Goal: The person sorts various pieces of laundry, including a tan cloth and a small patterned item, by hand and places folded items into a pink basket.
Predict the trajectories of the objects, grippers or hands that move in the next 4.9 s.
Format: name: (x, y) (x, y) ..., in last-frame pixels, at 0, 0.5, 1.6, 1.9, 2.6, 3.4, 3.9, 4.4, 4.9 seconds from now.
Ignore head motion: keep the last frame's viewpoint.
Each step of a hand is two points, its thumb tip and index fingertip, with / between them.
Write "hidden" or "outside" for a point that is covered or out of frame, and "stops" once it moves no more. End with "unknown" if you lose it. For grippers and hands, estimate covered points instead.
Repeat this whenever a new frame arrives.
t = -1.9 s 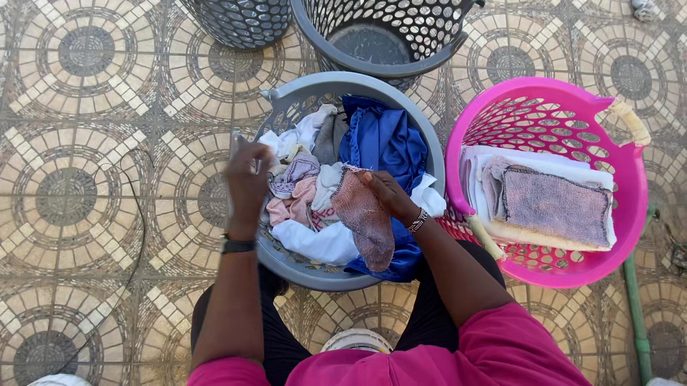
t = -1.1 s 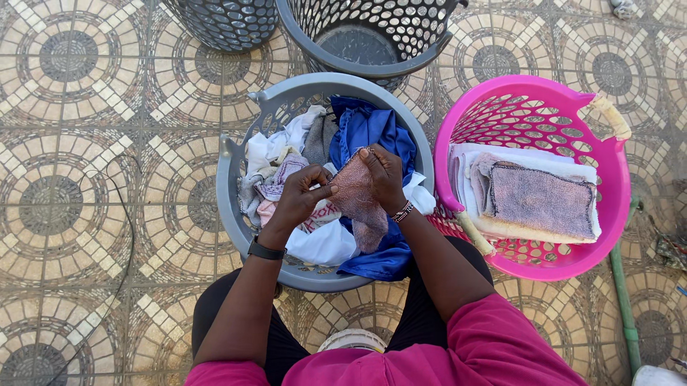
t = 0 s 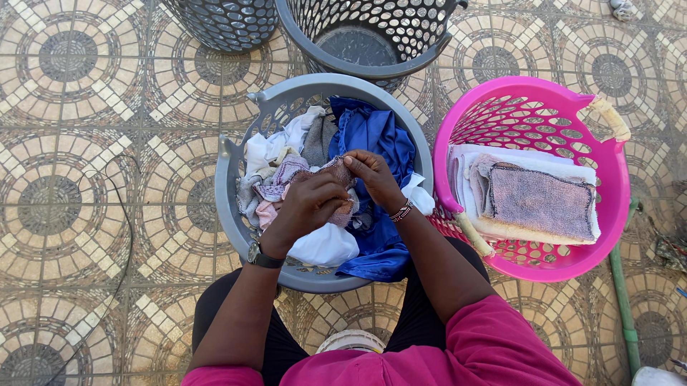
tan-pink cloth with dark edging: (339, 188) (333, 200) (322, 131) (334, 162) (372, 238) (365, 174) (334, 161) (536, 197) (555, 201)
left hand: (345, 196)/(346, 195) (322, 173)/(318, 173) (239, 135)/(231, 138) (284, 156)/(284, 151) (336, 193)/(334, 198) (289, 158)/(286, 153) (266, 145)/(262, 144) (470, 171)/(469, 161) (531, 202)/(541, 178)
right hand: (347, 159)/(339, 166) (332, 186)/(332, 166) (384, 145)/(385, 142) (383, 152)/(383, 151) (417, 234)/(412, 237) (441, 158)/(436, 158) (398, 146)/(397, 139) (601, 172)/(606, 167) (581, 190)/(595, 180)

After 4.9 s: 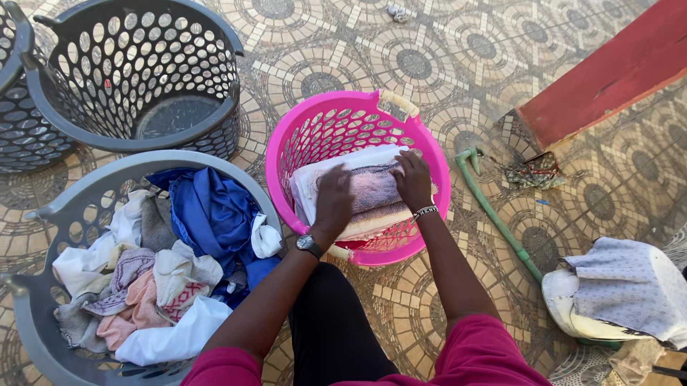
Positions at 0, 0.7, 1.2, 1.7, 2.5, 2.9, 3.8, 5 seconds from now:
cream washcloth: (182, 268) (182, 268) (165, 271) (132, 271) (168, 219) (142, 248) (127, 262) (112, 252)
yellow and red patterned cloth: (185, 300) (185, 300) (185, 300) (185, 300) (133, 246) hidden hidden (36, 274)
left hand: (354, 198)/(349, 175) (295, 234)/(294, 210) (132, 291)/(128, 279) (104, 286)/(94, 277) (91, 263)/(92, 252) (98, 259)/(95, 247) (30, 284)/(49, 292) (43, 292)/(20, 278)
right hand: (390, 170)/(396, 157) (353, 194)/(372, 169) (183, 272)/(175, 259) (143, 276)/(145, 268) (173, 200)/(158, 196) (164, 202)/(152, 201) (163, 229)/(160, 198) (165, 213)/(155, 203)

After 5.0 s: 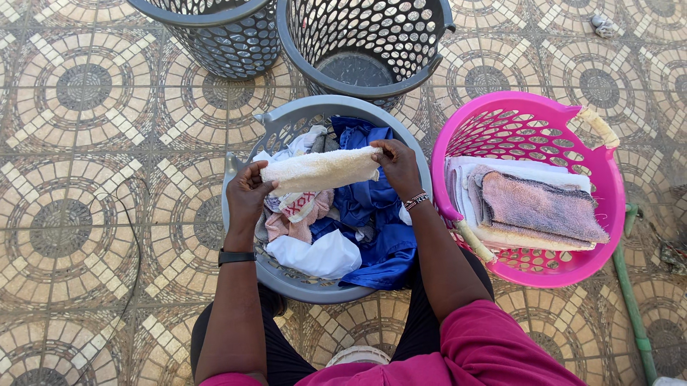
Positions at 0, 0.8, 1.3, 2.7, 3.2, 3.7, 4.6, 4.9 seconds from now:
cream washcloth: (320, 169) (322, 183) (318, 183) (342, 186) (342, 201) (340, 201) (353, 197) (360, 183)
left hand: (275, 180)/(267, 163) (253, 167)/(254, 165) (258, 167)/(259, 164) (330, 186)/(319, 182) (334, 187)/(326, 185) (330, 185)/(327, 187) (334, 214)/(324, 211) (327, 215)/(322, 214)
right hand: (373, 154)/(371, 143) (379, 145)/(374, 142) (366, 158)/(367, 149) (368, 157)/(331, 163) (335, 177)/(323, 174) (332, 176)/(329, 176) (360, 167)/(358, 170) (390, 145)/(385, 147)

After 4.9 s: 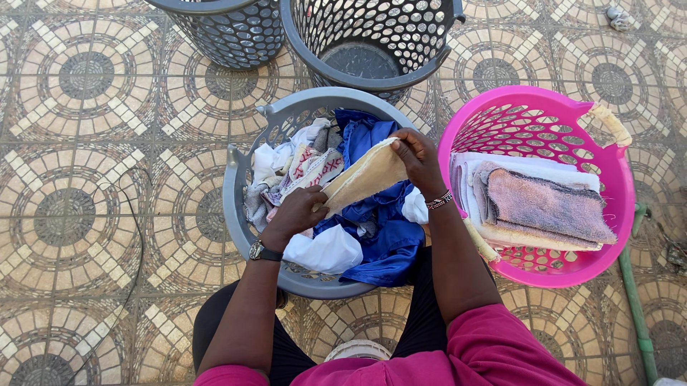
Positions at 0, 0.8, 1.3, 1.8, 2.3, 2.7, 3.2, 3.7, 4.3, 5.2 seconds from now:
cream washcloth: (363, 178) (350, 161) (452, 192) (580, 217) (556, 216) (554, 202) (548, 204) stops
left hand: (329, 210)/(323, 209) (287, 164)/(285, 164) (383, 175)/(383, 173) (533, 181)/(534, 177) (519, 195)/(510, 179) (510, 184)/(508, 168) (543, 231)/(548, 199) (527, 234)/(522, 191) (484, 221)/(498, 206) (279, 190)/(279, 185)
right hand: (394, 139)/(389, 141) (422, 124)/(417, 125) (533, 158)/(530, 163) (678, 206)/(670, 208) (612, 204)/(630, 197) (612, 195)/(633, 185) (547, 201)/(557, 183) (564, 195)/(583, 187) (555, 196)/(592, 185) (310, 222)/(296, 206)

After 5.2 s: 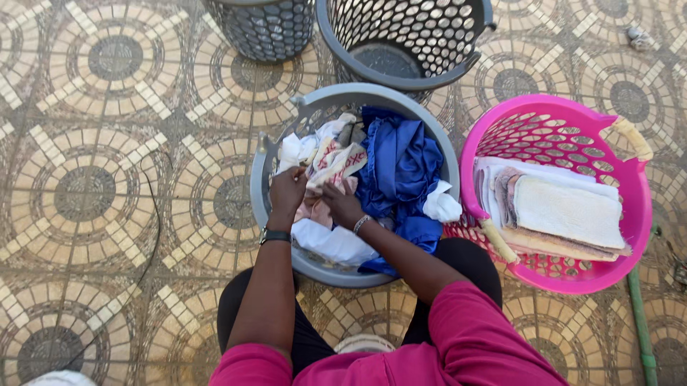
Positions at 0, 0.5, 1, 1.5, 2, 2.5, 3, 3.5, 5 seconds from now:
yellow and red patterned cloth: (335, 168) (381, 165) (378, 155) (354, 185) (372, 158) (364, 163) (362, 154) (365, 158) (362, 148)
left hand: (304, 176)/(304, 171) (373, 194)/(361, 149) (341, 145)/(345, 142) (367, 168)/(364, 180) (336, 185)/(331, 177) (338, 159)/(335, 149) (320, 154)/(311, 137) (326, 152)/(320, 143) (313, 145)/(314, 140)
right hand: (330, 211)/(318, 193) (390, 158)/(395, 139) (438, 130)/(437, 123) (366, 188)/(367, 139) (414, 135)/(410, 142) (410, 147)/(426, 118) (415, 141)/(422, 122) (422, 136)/(423, 134) (416, 139)/(424, 131)

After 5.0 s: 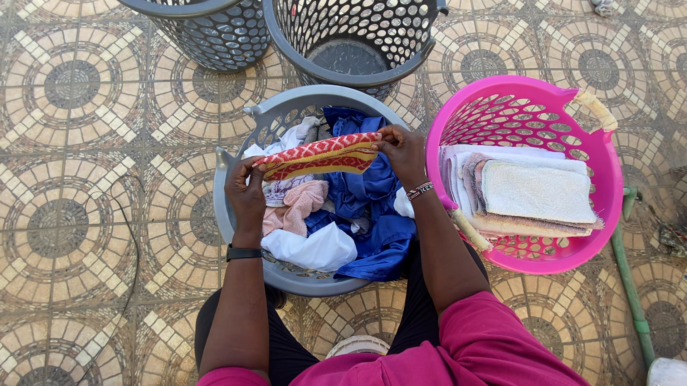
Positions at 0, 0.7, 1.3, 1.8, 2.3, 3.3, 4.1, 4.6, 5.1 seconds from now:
yellow and red patterned cloth: (320, 157) (381, 163) (566, 168) (622, 139) (570, 190) (540, 198) (534, 200) stops
peach washcloth: (296, 207) (296, 207) (296, 207) (296, 207) (296, 207) (296, 207) (294, 214) (316, 189) (332, 175)
lilac patterned cloth: (281, 190) (281, 190) (281, 190) (281, 190) (281, 190) (281, 190) (281, 190) (314, 194) (359, 200)
left hand: (262, 162)/(263, 157) (307, 160)/(307, 157) (528, 196)/(543, 185) (532, 144)/(537, 145) (521, 211)/(518, 213) (493, 234)/(497, 212) (280, 187)/(280, 178) (311, 185)/(309, 165) (282, 184)/(277, 180)
right hand: (371, 142)/(378, 133) (424, 135)/(427, 121) (608, 186)/(608, 183) (670, 140)/(664, 137) (594, 215)/(599, 209) (533, 201)/(559, 183) (310, 210)/(307, 191) (330, 190)/(328, 169) (386, 138)/(392, 138)

